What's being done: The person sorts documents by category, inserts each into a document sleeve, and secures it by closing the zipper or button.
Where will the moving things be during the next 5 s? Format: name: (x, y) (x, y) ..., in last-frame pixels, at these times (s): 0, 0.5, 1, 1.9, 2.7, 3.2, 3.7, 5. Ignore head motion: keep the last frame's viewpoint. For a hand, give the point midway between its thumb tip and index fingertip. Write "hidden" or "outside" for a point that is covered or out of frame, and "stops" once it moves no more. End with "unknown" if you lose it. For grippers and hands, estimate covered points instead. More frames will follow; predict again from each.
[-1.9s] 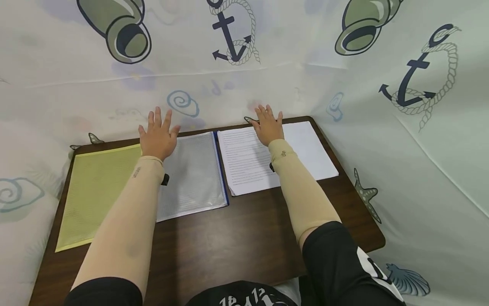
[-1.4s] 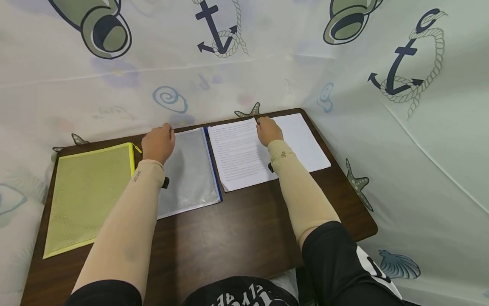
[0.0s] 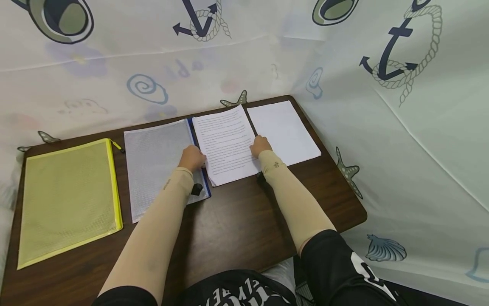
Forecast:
stack of printed documents: (226, 144) (227, 144) (229, 141) (226, 145) (236, 133) (234, 130) (227, 139) (218, 148)
left hand: (197, 161) (197, 161) (199, 156) (196, 158) (190, 159) (188, 158) (186, 159) (183, 156)
right hand: (248, 144) (248, 141) (250, 143) (244, 151) (251, 147) (245, 146) (241, 152) (236, 155)

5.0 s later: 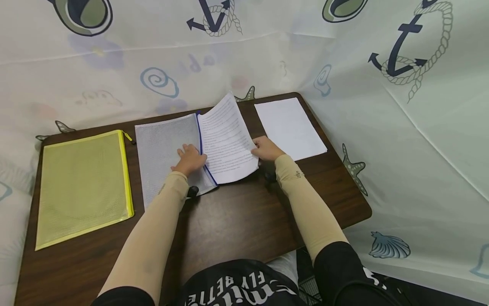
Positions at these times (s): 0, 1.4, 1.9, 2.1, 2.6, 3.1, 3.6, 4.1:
left hand: (192, 150) (197, 156) (197, 157) (197, 157) (198, 160) stops

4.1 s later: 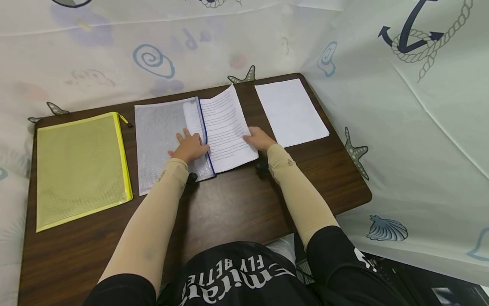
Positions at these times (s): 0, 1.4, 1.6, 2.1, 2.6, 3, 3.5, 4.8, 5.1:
stack of printed documents: (220, 133) (213, 134) (211, 134) (207, 134) (201, 135) (200, 136) (193, 132) (181, 137) (180, 137)
right hand: (235, 135) (236, 133) (234, 134) (232, 135) (226, 137) (225, 138) (218, 139) (208, 143) (208, 144)

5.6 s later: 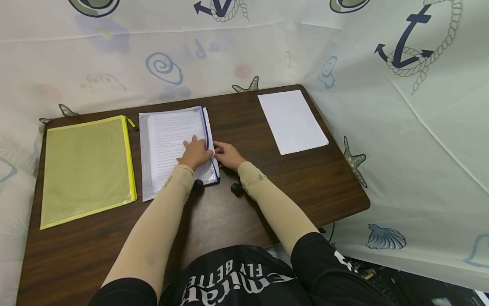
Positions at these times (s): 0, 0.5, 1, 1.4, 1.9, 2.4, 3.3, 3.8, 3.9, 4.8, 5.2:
left hand: (202, 152) (204, 152) (207, 152) (204, 153) (203, 153) (203, 152) (200, 154) (200, 154) (199, 156) (201, 154) (189, 128)
right hand: (208, 149) (209, 149) (207, 150) (207, 152) (207, 149) (207, 121) (207, 106) (200, 106) (197, 110) (205, 125) (206, 131)

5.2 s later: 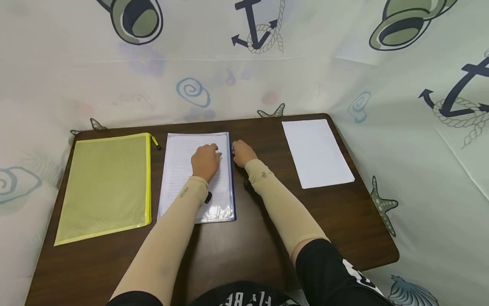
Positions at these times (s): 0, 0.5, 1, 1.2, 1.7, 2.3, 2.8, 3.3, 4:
clear document sleeve with blue zipper: (191, 174) (195, 182) (204, 191) (204, 193) (202, 199) stops
left hand: (212, 150) (218, 137) (220, 144) stops
right hand: (228, 152) (228, 155) (228, 157) (226, 158) (226, 164) (232, 172) (234, 174) (235, 177) (236, 183)

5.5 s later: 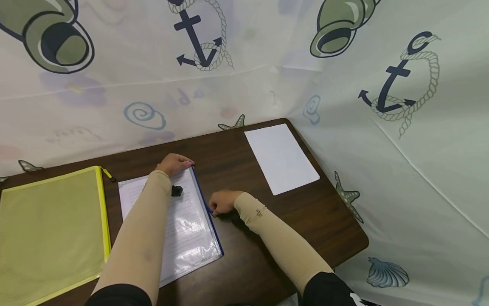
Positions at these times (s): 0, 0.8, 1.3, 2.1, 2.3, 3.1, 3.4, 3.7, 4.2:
right hand: (210, 213) (211, 219) (211, 218) (214, 223) (215, 225) (217, 230) (220, 235) stops

